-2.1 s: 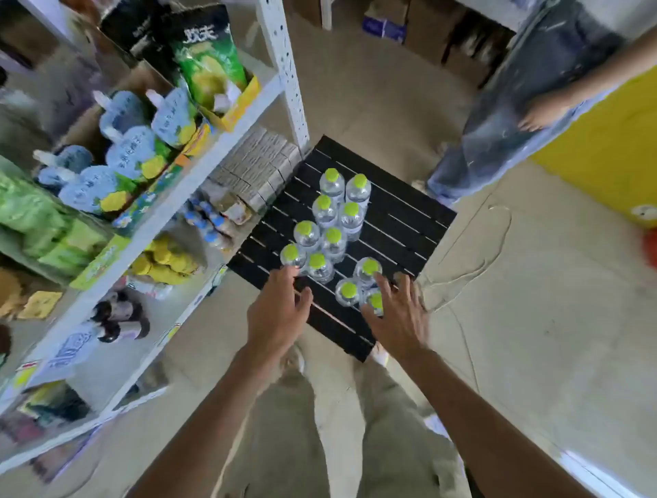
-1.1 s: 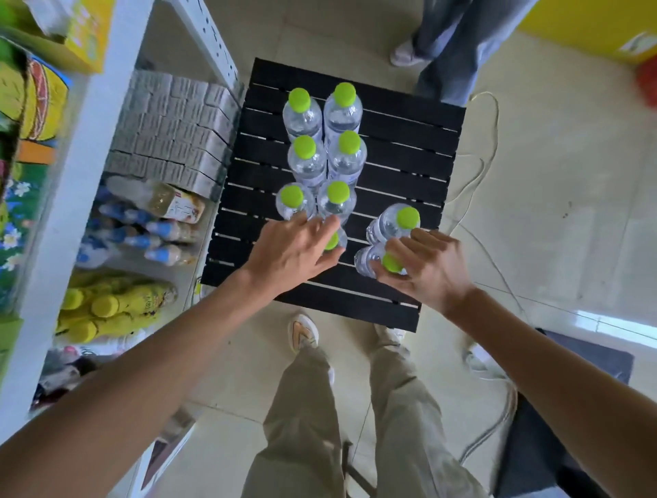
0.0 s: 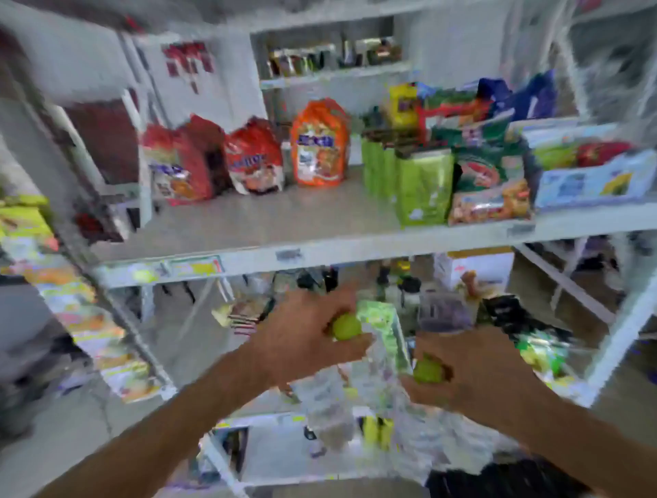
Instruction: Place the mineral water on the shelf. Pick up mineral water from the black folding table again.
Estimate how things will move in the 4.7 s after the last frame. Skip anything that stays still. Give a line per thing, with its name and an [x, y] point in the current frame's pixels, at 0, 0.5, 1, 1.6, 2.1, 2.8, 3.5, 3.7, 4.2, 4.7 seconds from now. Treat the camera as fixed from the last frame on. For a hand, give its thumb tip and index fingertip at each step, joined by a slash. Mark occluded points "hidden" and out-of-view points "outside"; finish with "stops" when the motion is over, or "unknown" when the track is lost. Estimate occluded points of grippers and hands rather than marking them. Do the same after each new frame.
pair of green-capped water bottles: [344, 385] [135, 203] [156, 159] [166, 166] [153, 149] hidden hidden hidden hidden hidden
pair of green-capped water bottles: [447, 436] [284, 208] [249, 161] [253, 164] stops
left hand: [368, 339]/[347, 321] [166, 127]/[141, 128] [175, 119]/[162, 120] [159, 94]/[170, 109] [139, 112]/[129, 95] [516, 479]/[553, 485] outside outside outside outside
right hand: [395, 378]/[439, 367] [215, 129]/[252, 132] [191, 104]/[219, 108] [197, 100]/[215, 109] [228, 89]/[235, 67] [525, 497]/[539, 475] outside outside outside outside

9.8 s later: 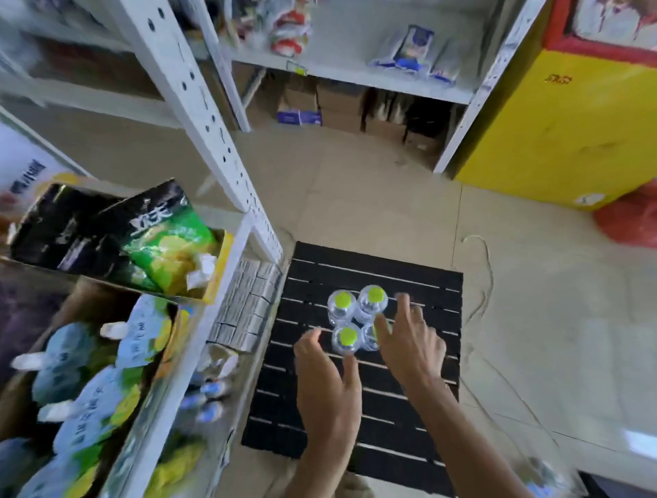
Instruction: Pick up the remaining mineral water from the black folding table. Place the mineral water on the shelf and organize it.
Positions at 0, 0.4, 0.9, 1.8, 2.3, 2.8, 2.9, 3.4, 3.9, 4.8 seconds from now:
pair of green-capped water bottles: [344, 321] [344, 305] [338, 307] [244, 448] hidden hidden hidden hidden hidden hidden
pair of green-capped water bottles: [372, 316] [370, 303] [365, 305] [283, 410] hidden hidden hidden hidden hidden hidden
left hand: [346, 351]/[320, 327] [360, 309]/[349, 295] [352, 303]/[339, 296] [262, 461]/[230, 444] unknown
right hand: [379, 310]/[397, 295] [361, 298]/[374, 298] [359, 297]/[370, 307] [254, 427]/[282, 397] unknown

